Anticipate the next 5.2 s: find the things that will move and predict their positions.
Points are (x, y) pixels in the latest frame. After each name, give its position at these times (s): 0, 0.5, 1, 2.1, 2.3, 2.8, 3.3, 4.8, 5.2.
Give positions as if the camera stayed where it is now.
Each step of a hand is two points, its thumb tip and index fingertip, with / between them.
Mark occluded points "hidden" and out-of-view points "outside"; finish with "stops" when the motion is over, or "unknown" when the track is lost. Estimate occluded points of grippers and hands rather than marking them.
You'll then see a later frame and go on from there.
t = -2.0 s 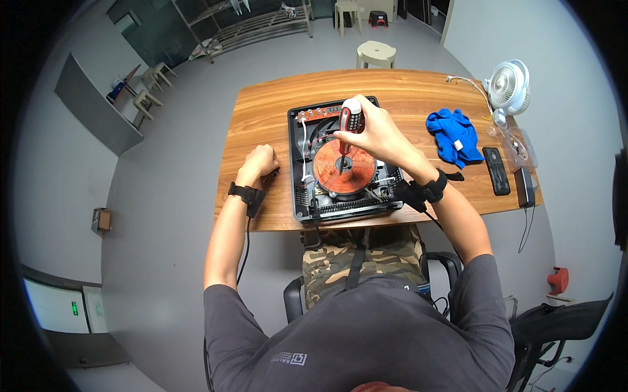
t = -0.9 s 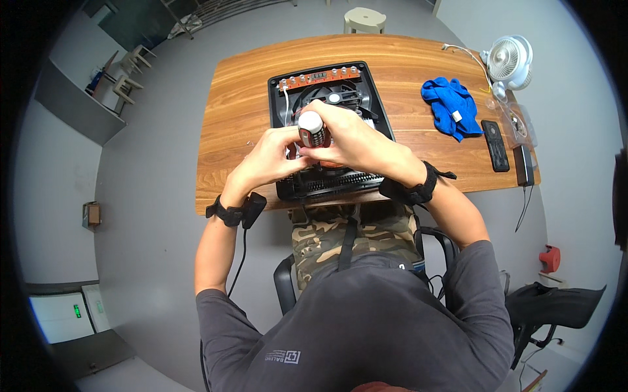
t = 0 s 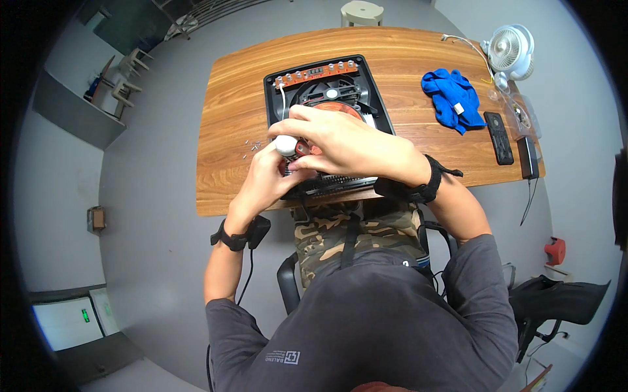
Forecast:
red and white handled screwdriver: (291, 152) (287, 150) (285, 155) (291, 155) (291, 159) (290, 159) (289, 151) (294, 141) (299, 129)
right hand: (294, 169)/(273, 134) (294, 167)/(274, 136) (295, 168)/(266, 133) (298, 172)/(270, 138) (296, 174)/(270, 138) (298, 173)/(270, 139) (295, 167)/(271, 131) (292, 157)/(279, 123) (294, 151)/(285, 113)

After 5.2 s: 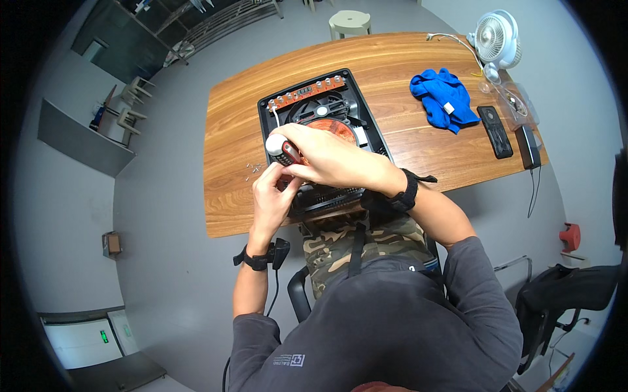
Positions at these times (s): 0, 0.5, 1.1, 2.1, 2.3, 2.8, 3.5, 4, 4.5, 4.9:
red and white handled screwdriver: (285, 153) (283, 139) (244, 123) (378, 124) (379, 127) (362, 134) stops
round copper induction coil: (330, 137) (330, 137) (330, 137) (330, 137) (330, 137) (330, 137) (311, 151) (310, 115) (321, 114) (321, 115)
left hand: (299, 178)/(292, 174) (304, 189)/(299, 173) (269, 174)/(264, 170) (257, 178)/(253, 172) (266, 176)/(263, 168) (318, 190)/(301, 160) (312, 167)/(298, 154) (292, 130)/(289, 127) (302, 120)/(297, 121) (301, 124)/(300, 124)
right hand: (286, 172)/(274, 138) (280, 159)/(273, 119) (289, 118)/(297, 86) (387, 113)/(398, 103) (387, 116)/(398, 104) (381, 109)/(396, 99) (353, 145)/(364, 133) (347, 110)/(356, 100) (351, 111)/(361, 105) (351, 109)/(362, 113)

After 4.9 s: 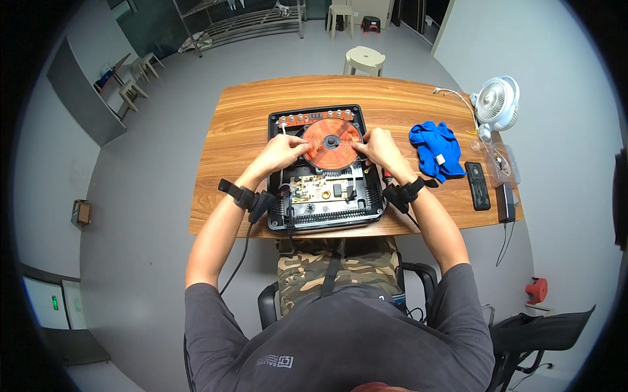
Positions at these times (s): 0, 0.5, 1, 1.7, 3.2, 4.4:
red and white handled screwdriver: (387, 175) (383, 166) (381, 129) (256, 151) (289, 145) hidden
left hand: (307, 147)/(305, 145) (284, 183)/(284, 177) (284, 173)/(286, 167) (293, 168)/(295, 162) (291, 162)/(286, 154) (289, 161)/(286, 156)
right hand: (355, 143)/(364, 149) (382, 151)/(397, 151) (401, 112)/(411, 103) (282, 148)/(286, 124) (278, 153)/(282, 141) (274, 149)/(285, 132)

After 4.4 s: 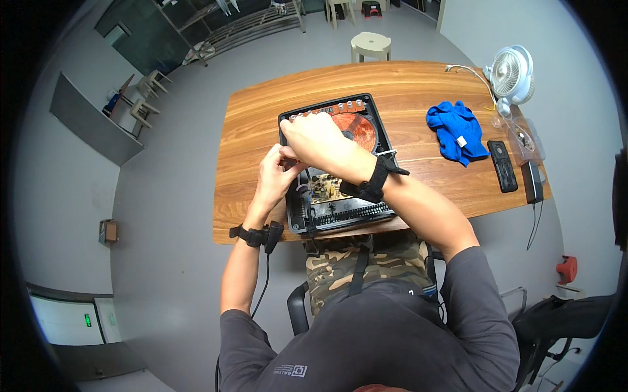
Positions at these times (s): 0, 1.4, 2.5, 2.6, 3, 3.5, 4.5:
red and white handled screwdriver: hidden (282, 144) (289, 145) (290, 145) (291, 141) (295, 132) (304, 146)
left hand: (302, 161)/(299, 157) (297, 169)/(296, 164) (302, 175)/(299, 165) (302, 178)/(300, 168) (303, 181)/(301, 174) (294, 169)/(293, 164) (268, 170)/(268, 167)
right hand: (284, 152)/(293, 133) (287, 156)/(292, 135) (291, 154)/(294, 137) (292, 154)/(296, 137) (293, 151)/(295, 131) (289, 140)/(297, 119) (298, 156)/(302, 133)

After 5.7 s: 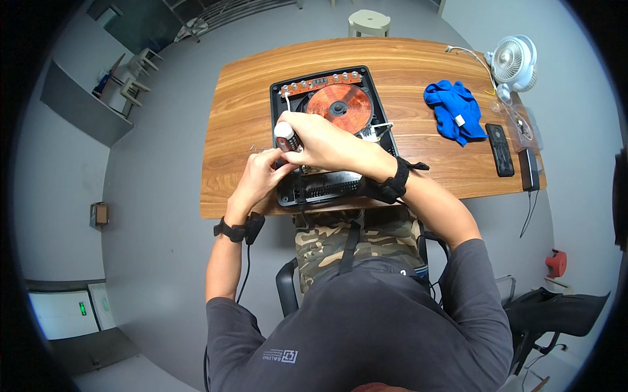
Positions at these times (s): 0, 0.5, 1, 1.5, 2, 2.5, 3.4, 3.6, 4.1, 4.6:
red and white handled screwdriver: (287, 139) (289, 138) (274, 136) (274, 142) (274, 148) (273, 144) (264, 144) (268, 144) (271, 148) (275, 142)
left hand: (293, 167)/(290, 158) (295, 164)/(291, 156) (291, 161)/(283, 149) (290, 162)/(282, 155) (285, 167)/(283, 161) (286, 165)/(281, 154) (285, 161)/(276, 148) (282, 164)/(275, 152) (283, 168)/(276, 154) (287, 165)/(280, 148)
right hand: (283, 151)/(285, 134) (285, 151)/(287, 135) (272, 145)/(276, 125) (270, 146)/(272, 130) (279, 158)/(264, 146) (281, 149)/(266, 137) (270, 154)/(263, 137) (277, 153)/(261, 134) (274, 158)/(259, 138) (275, 153)/(271, 129)

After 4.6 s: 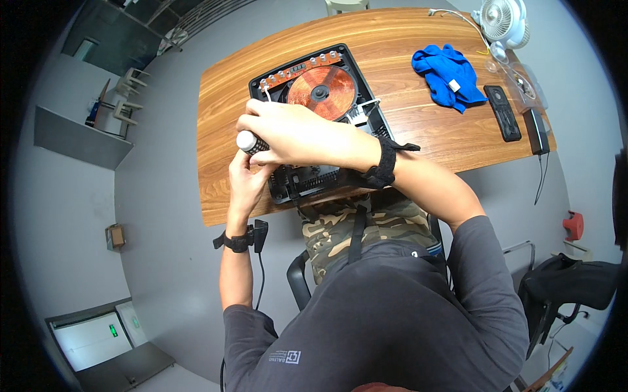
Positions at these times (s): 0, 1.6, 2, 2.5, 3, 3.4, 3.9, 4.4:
red and white handled screwdriver: (251, 144) (262, 84) (382, 74) (409, 111) (396, 110) (390, 106) stops
left hand: (275, 162)/(266, 146) (243, 159)/(241, 156) (244, 153)/(243, 151) (245, 154)/(242, 151) (281, 153)/(277, 144) (275, 154)/(274, 143) (287, 153)/(285, 148) (287, 153)/(285, 150)
right hand: (255, 154)/(247, 130) (268, 86)/(272, 71) (384, 49)/(391, 49) (401, 89)/(413, 92) (393, 90)/(405, 83) (388, 80)/(400, 68) (325, 160)/(305, 142) (328, 159)/(303, 143)

